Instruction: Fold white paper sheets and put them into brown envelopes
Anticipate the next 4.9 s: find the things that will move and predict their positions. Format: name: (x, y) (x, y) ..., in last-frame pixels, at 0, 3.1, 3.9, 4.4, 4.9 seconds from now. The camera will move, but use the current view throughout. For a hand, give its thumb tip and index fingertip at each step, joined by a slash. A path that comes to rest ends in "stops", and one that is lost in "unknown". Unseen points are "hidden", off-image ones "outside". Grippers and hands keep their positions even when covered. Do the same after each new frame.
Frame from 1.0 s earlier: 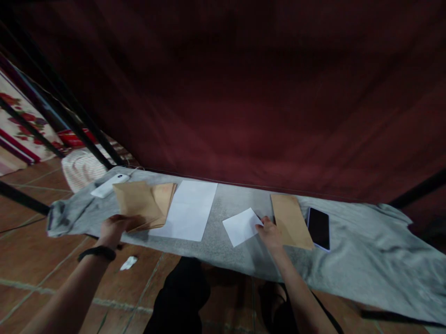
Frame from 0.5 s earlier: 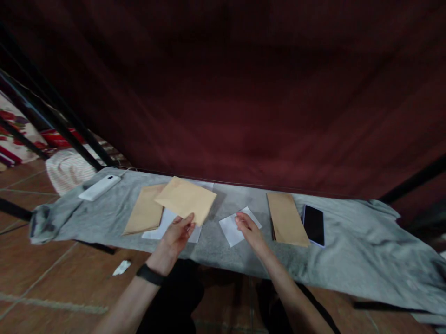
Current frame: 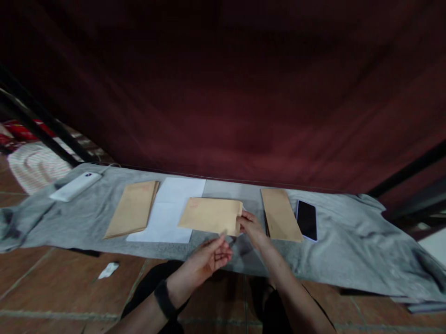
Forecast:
brown envelope: (211, 215) (216, 217) (198, 211) (196, 207) (197, 204)
folded white paper: (234, 223) (234, 223) (232, 225) (242, 199) (241, 206)

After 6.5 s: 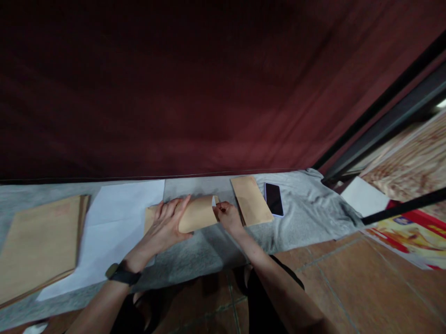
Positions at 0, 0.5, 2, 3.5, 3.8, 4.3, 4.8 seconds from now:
brown envelope: (182, 215) (182, 215) (200, 199) (199, 210) stops
left hand: (190, 230)/(188, 197) (190, 230)/(190, 198) (204, 220)/(198, 210) (199, 237)/(187, 215) (187, 218)/(188, 215) (207, 194)/(210, 184) (210, 208)/(213, 196)
right hand: (214, 209)/(212, 213) (215, 211)/(217, 207) (213, 214)/(214, 214) (208, 224)/(205, 209) (207, 226)/(204, 211) (205, 226)/(205, 211) (215, 216)/(209, 214)

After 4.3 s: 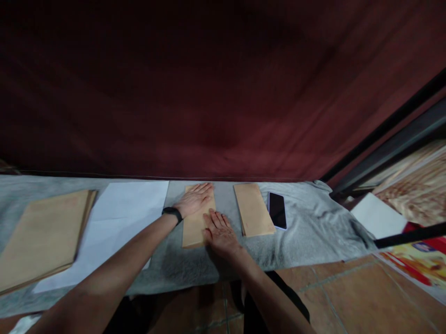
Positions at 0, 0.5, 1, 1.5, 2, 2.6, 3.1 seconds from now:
left hand: (209, 199)/(213, 189) (211, 213)/(215, 202) (212, 242)/(218, 224) (210, 261)/(214, 240) (210, 269)/(217, 240) (207, 277)/(216, 243) (206, 279)/(216, 246)
right hand: (204, 231)/(205, 216) (215, 222)/(209, 220) (222, 218)/(215, 218) (205, 232)/(198, 224) (206, 218)/(204, 205) (204, 211)/(204, 197) (207, 240)/(203, 224)

